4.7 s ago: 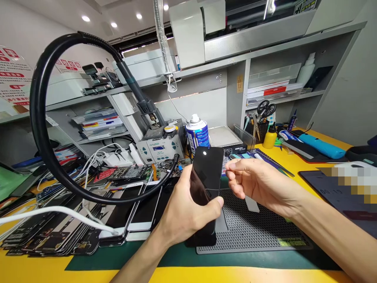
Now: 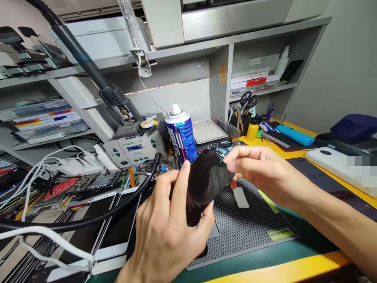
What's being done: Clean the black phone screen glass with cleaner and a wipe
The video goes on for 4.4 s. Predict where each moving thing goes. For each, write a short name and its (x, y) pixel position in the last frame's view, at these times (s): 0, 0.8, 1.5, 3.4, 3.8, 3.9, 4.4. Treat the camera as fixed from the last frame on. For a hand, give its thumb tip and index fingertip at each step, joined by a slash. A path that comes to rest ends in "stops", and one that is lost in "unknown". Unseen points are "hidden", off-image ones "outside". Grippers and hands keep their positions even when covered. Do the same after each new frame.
black phone screen glass: (206, 182) (208, 182) (206, 183) hidden hidden hidden (204, 191)
right hand: (228, 168)/(228, 171) (226, 165)/(233, 175) (225, 160)/(226, 172) unknown

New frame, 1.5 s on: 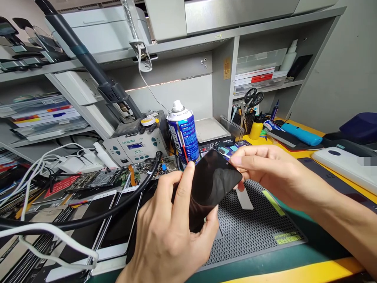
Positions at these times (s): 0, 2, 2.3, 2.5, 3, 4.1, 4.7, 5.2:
black phone screen glass: (210, 184) hidden hidden hidden (207, 192) (212, 187) (208, 188) (209, 193)
white toothbrush: hidden hidden hidden hidden hidden (254, 163) (256, 180) (250, 187)

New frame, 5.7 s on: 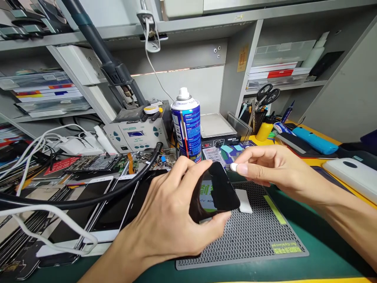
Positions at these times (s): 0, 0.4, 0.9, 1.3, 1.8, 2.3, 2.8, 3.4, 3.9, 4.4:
black phone screen glass: (212, 192) (211, 189) (212, 188) (212, 187) (209, 184) (211, 180) (216, 183) (214, 182) (215, 181) (217, 184)
white toothbrush: (262, 177) (267, 182) (266, 186) (267, 187) (263, 181) (267, 192) stops
left hand: (221, 210)/(214, 164) (219, 204)/(210, 158) (220, 202)/(208, 158) (220, 200)/(208, 156) (218, 196)/(204, 155) (217, 191)/(203, 154) (221, 191)/(209, 157) (219, 188)/(206, 155) (219, 188)/(206, 155) (222, 191)/(209, 158)
right hand: (237, 168)/(238, 176) (241, 169)/(236, 178) (239, 171)/(237, 180) (240, 171)/(237, 180) (237, 170)/(236, 178) (236, 178)/(235, 183) (236, 173)/(255, 186) (234, 174)/(249, 186) stops

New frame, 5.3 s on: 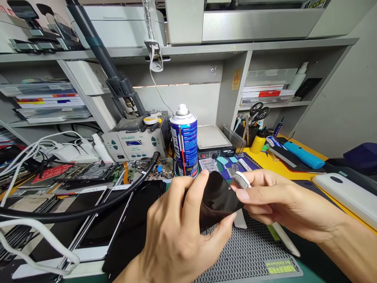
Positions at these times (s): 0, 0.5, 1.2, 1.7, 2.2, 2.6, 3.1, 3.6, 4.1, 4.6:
black phone screen glass: (214, 201) (217, 204) (219, 205) stops
white toothbrush: (267, 216) (279, 234) (279, 234) (277, 232) (277, 235) (276, 234) (276, 235) (279, 229) (277, 228) (274, 227)
left hand: (221, 208)/(207, 173) (225, 209)/(207, 176) (223, 211)/(210, 178) (222, 212)/(213, 180) (226, 214)/(212, 180) (224, 213)/(214, 178) (225, 218)/(218, 180) (224, 216)/(213, 176) (223, 214)/(216, 176) (223, 220)/(217, 179)
right hand: (236, 195)/(245, 200) (242, 200)/(245, 199) (242, 202)/(246, 196) (240, 198)/(250, 195) (239, 195)/(249, 195) (240, 196)/(244, 193) (239, 195)/(247, 193) (238, 189)/(234, 196) (235, 193)/(244, 200) (240, 198)/(247, 201)

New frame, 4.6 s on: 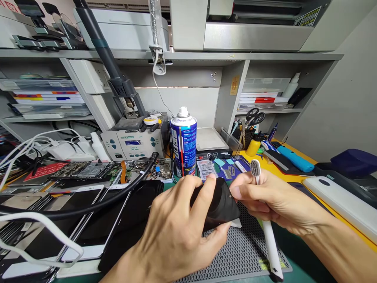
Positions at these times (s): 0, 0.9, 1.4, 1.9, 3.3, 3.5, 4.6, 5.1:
right hand: (236, 197)/(242, 200) (234, 196)/(239, 199) (233, 196)/(240, 199) (236, 190)/(236, 199) (226, 191)/(236, 202) (229, 196)/(237, 202) (231, 196)/(240, 206) (232, 201)/(242, 205)

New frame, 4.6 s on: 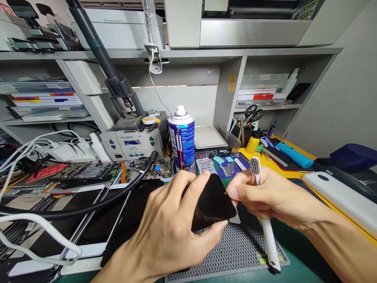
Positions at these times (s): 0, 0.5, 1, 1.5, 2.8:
right hand: (228, 193)/(237, 202) (229, 198)/(239, 202) (229, 194)/(238, 203) (229, 197)/(238, 201) (232, 184)/(235, 194)

